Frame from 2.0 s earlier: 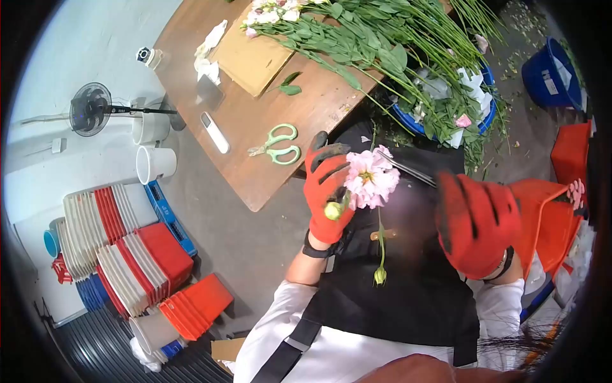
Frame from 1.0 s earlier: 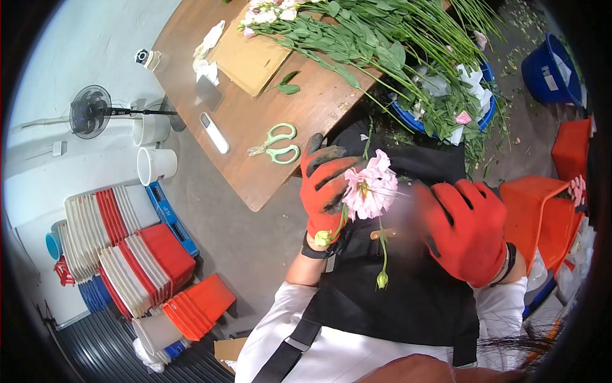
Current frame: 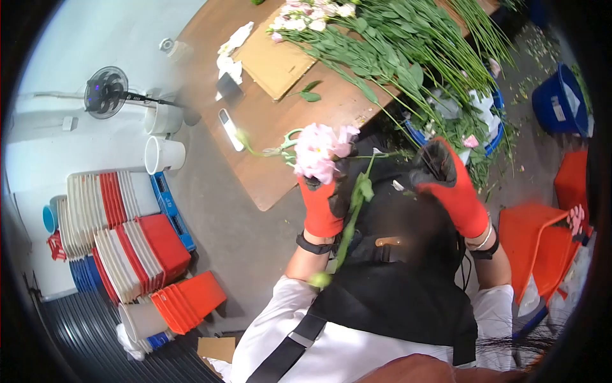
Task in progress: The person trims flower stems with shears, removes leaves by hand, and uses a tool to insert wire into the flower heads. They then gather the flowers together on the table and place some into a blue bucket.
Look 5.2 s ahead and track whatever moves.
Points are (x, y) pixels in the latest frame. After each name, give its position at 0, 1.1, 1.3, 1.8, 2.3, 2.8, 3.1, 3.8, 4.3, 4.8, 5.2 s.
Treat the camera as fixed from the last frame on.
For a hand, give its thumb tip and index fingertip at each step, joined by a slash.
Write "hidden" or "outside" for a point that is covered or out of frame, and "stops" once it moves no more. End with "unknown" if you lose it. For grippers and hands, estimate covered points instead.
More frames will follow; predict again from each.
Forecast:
pale pink flower stem with green buds: (322, 158) (308, 128) (308, 118) (361, 97) (365, 87) (358, 86) (362, 89) (360, 88) (378, 83) (303, 73) (374, 21)
metal tweezers: (409, 169) hidden hidden hidden (415, 54) (418, 57) (449, 65) (479, 75) (493, 81) hidden hidden
green side shoot with bud: (352, 220) hidden hidden (389, 67) (390, 45) (401, 44) (435, 53) (421, 171) hidden hidden hidden
left hand: (341, 167)/(331, 150) (326, 142)/(334, 129) (334, 140)/(336, 128) (382, 153)/(383, 123) (390, 141)/(392, 120) (388, 138)/(389, 121) (378, 133)/(379, 117) (380, 124)/(380, 111) (399, 143)/(400, 127) (315, 88)/(320, 77) (329, 64)/(336, 52)
right hand: (419, 189)/(422, 155) (409, 191)/(393, 175) (392, 227)/(386, 196) (394, 113)/(395, 99) (381, 130)/(386, 82) (381, 125)/(385, 78) (419, 81)/(416, 82) (404, 158)/(405, 138) (471, 88)/(463, 83) (432, 183)/(438, 144) (468, 156)/(470, 137)

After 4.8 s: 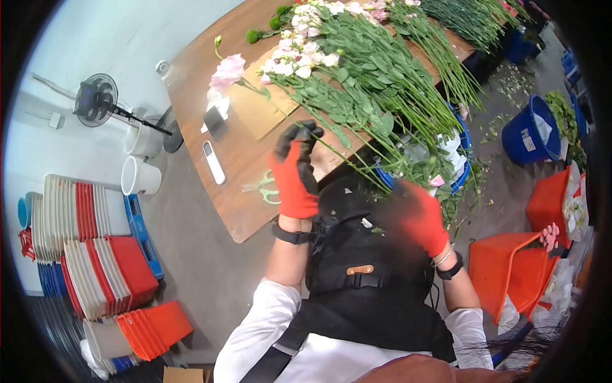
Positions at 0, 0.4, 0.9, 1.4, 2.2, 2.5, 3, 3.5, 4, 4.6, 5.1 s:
pale pink flower stem with green buds: (292, 120) (354, 74) (426, 28) hidden hidden hidden hidden hidden hidden hidden hidden
metal tweezers: hidden hidden hidden hidden (387, 182) (346, 183) (411, 180) (399, 179) (403, 178) (395, 225) (381, 219)
pink flower stem with cream bud: hidden hidden (338, 125) (318, 122) (327, 165) (320, 158) (244, 156) (221, 182) (326, 168) (355, 217) (350, 220)
left hand: (300, 133)/(304, 124) (313, 113)/(320, 102) (351, 165)/(355, 164) (382, 180)/(384, 177) (309, 142)/(322, 137) (295, 136)/(308, 131) (219, 145)/(224, 133) (186, 173)/(187, 148) (333, 193)/(322, 172) (350, 225)/(355, 198) (351, 232)/(351, 206)
right hand: (397, 216)/(401, 182) (430, 192)/(432, 175) (454, 82)/(461, 64) (359, 155)/(360, 137) (394, 203)/(382, 181) (353, 193)/(351, 169) (418, 194)/(419, 169) (413, 198)/(408, 174) (412, 198)/(410, 171) (431, 247)/(416, 215) (416, 241)/(401, 212)

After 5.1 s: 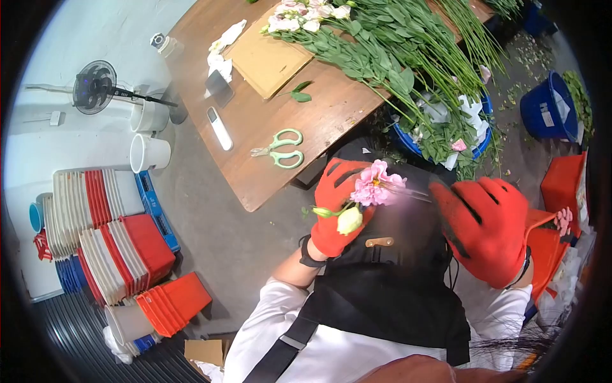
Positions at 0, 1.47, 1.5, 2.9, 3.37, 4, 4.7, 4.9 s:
metal tweezers: (414, 193) (413, 191) (413, 190) (404, 194) (402, 193) (404, 193) (411, 160) (395, 110)
pink flower stem with cream bud: (374, 190) (377, 186) (377, 186) (367, 189) (369, 193) (367, 189) (355, 177) (344, 171)
left hand: (374, 204)/(376, 173) (370, 193)/(372, 162) (370, 193)/(372, 162) (362, 195)/(364, 168) (365, 196)/(365, 166) (366, 197)/(364, 171) (355, 185)/(349, 160) (348, 182)/(333, 156)
right hand: (453, 222)/(440, 187) (443, 219)/(431, 184) (445, 219)/(433, 184) (434, 229)/(423, 189) (430, 227)/(420, 188) (431, 221)/(422, 186) (430, 177)/(423, 156) (404, 125)/(405, 105)

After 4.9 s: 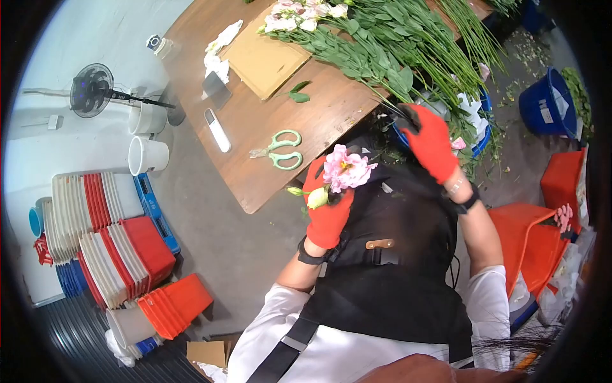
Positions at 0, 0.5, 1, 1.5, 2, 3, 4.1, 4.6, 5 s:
metal tweezers: (395, 110) (410, 120) (406, 181) (403, 185) (400, 187) (416, 156) (407, 178) (422, 193) (400, 184)
pink flower stem with cream bud: (344, 172) (360, 170) (371, 184) (367, 185) (365, 188) (365, 181) stops
left hand: (348, 184)/(333, 157) (358, 182)/(357, 156) (365, 196)/(369, 168) (372, 189)/(363, 168) (367, 202)/(367, 169) (365, 193)/(363, 165) (363, 195)/(364, 171) (365, 193)/(368, 170) (374, 198)/(361, 162)
right hand: (404, 125)/(405, 105) (429, 150)/(427, 119) (438, 214)/(427, 178) (432, 214)/(422, 176) (432, 218)/(422, 180) (442, 191)/(438, 160) (439, 208)/(433, 175) (455, 224)/(452, 191) (433, 217)/(425, 186)

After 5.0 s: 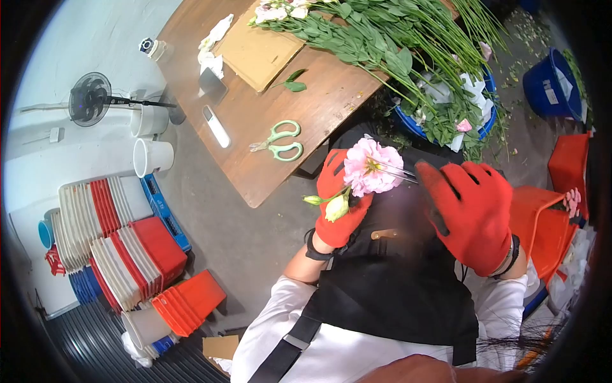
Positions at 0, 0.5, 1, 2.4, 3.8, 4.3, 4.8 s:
metal tweezers: (400, 173) (402, 175) (403, 176) (394, 167) (402, 130) (562, 103) (564, 56)
pink flower stem with cream bud: (369, 170) (368, 171) (366, 170) (370, 170) (272, 160) (392, 86) (468, 74)
left hand: (375, 188)/(358, 151) (369, 187)/(366, 160) (372, 181)/(360, 153) (368, 192)/(368, 162) (203, 167)/(208, 145) (231, 137)/(235, 118) (346, 116)/(326, 81)
right hand: (437, 208)/(427, 176) (437, 206)/(429, 177) (437, 209)/(429, 173) (434, 196)/(426, 178) (408, 149)/(386, 163) (533, 97)/(518, 72) (537, 52)/(521, 37)

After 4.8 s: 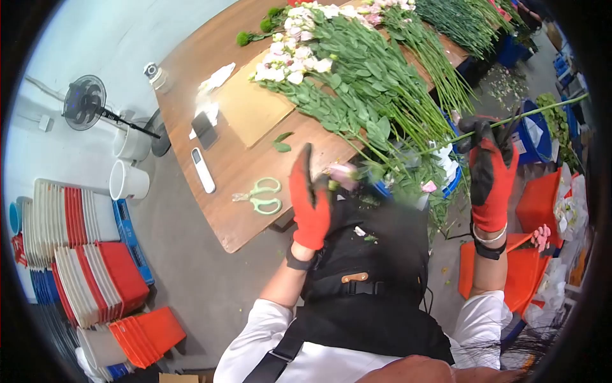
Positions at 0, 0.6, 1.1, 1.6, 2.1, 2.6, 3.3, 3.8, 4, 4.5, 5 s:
metal tweezers: (510, 127) (416, 142) (371, 151) (388, 136) hidden hidden (335, 185) (385, 195) (391, 191) (388, 178) (381, 195)
pink flower stem with cream bud: (426, 153) (427, 36) hidden hidden hidden hidden hidden hidden hidden hidden hidden
flower stem with two white blooms: hidden hidden (325, 113) (332, 108) (314, 130) (317, 162) (305, 162) (238, 170) (282, 177) (332, 184) (343, 223)
left hand: (327, 182)/(315, 153) (312, 192)/(306, 170) (292, 139)/(272, 134) (346, 167)/(335, 145) (332, 161)/(334, 152) (280, 162)/(276, 142) (314, 177)/(311, 160) (217, 170)/(213, 156) (295, 180)/(292, 163) (315, 208)/(307, 180) (343, 229)/(341, 204)
right hand: (485, 130)/(474, 119) (473, 49)/(462, 47) (378, 164)/(378, 143) (391, 145)/(388, 133) (393, 142)/(384, 137) (415, 208)/(411, 197) (340, 209)/(330, 180) (391, 213)/(391, 187) (397, 209)/(400, 178) (410, 215)/(401, 173) (364, 230)/(362, 191)

